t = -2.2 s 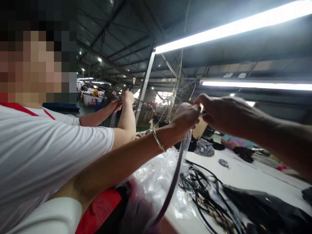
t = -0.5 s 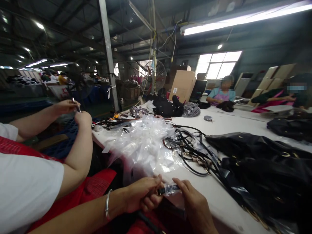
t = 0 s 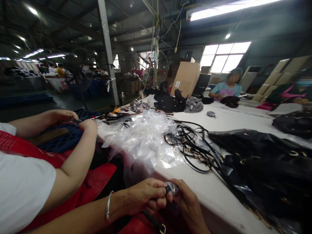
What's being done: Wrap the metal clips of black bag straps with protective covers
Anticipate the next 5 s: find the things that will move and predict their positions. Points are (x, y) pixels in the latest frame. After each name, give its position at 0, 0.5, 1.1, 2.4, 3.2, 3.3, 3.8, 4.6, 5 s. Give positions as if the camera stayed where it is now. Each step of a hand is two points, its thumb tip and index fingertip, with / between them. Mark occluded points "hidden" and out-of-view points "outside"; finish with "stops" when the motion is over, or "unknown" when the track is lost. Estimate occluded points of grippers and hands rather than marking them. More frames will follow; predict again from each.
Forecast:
black strap in clear plastic sleeve: (170, 189) (160, 181) (156, 174) (139, 202) (133, 181) (136, 177) (136, 166) (134, 182) (128, 174)
left hand: (169, 191)/(172, 199) (162, 181)/(167, 183) (161, 170)/(163, 168) (131, 209)/(129, 214) (129, 165)/(132, 176) (132, 162)/(136, 171) (137, 157)/(142, 160) (132, 186)/(129, 190) (126, 161)/(128, 174)
right hand: (171, 190)/(169, 185) (157, 196)/(152, 187) (152, 189)/(146, 187) (148, 204)/(147, 207) (123, 208)/(132, 182) (131, 194)/(136, 180) (136, 182)/(131, 177) (140, 181)/(139, 186) (136, 168)/(130, 176)

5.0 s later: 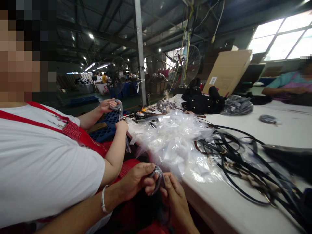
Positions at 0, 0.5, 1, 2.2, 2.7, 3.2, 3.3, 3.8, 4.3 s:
black strap in clear plastic sleeve: (157, 179) (164, 167) (164, 174) (163, 166) (158, 162) (167, 175) (166, 177) (168, 193) (169, 173)
left hand: (156, 166)/(158, 180) (163, 157)/(171, 165) (165, 179)/(164, 179) (156, 148)/(166, 162) (159, 152)/(166, 153) (169, 184)/(167, 185) (168, 189)/(165, 187) (169, 186)/(166, 203) (167, 155)/(171, 172)
right hand: (165, 175)/(158, 181) (165, 181)/(164, 169) (170, 189)/(165, 199) unknown

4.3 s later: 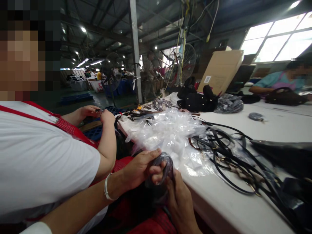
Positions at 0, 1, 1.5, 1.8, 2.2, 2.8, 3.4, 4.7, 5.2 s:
black strap in clear plastic sleeve: (163, 168) (167, 167) (166, 176) (165, 190) (163, 196) (162, 194) (163, 180) (185, 184) (185, 200)
left hand: (161, 151)/(164, 167) (169, 178)/(169, 178) (163, 192)/(163, 185) (163, 201)/(160, 199) (166, 189)/(170, 207) (161, 174)/(168, 190) (159, 162)/(166, 172) (293, 140)/(299, 141) unknown
right hand: (168, 177)/(165, 166) (165, 184)/(161, 192) unknown

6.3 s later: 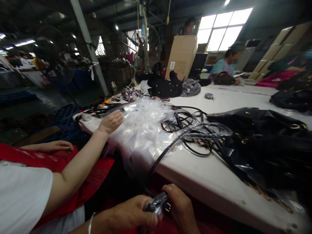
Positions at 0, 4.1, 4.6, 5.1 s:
black strap in clear plastic sleeve: (158, 204) hidden hidden outside

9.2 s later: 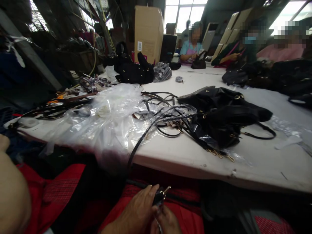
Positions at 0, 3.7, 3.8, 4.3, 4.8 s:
black strap in clear plastic sleeve: (159, 197) (135, 203) (136, 204) (133, 206) (135, 209)
white tie strip: (159, 224) (136, 229) (136, 229) (134, 228) (136, 231)
left hand: (155, 207)/(158, 186) (131, 213)/(138, 202) (132, 213)/(138, 203) (131, 213)/(136, 207) (132, 215)/(138, 207)
right hand: (156, 206)/(150, 212) (142, 196)/(139, 200) (140, 193)/(136, 197) (134, 196)/(132, 202) (138, 198)/(132, 203)

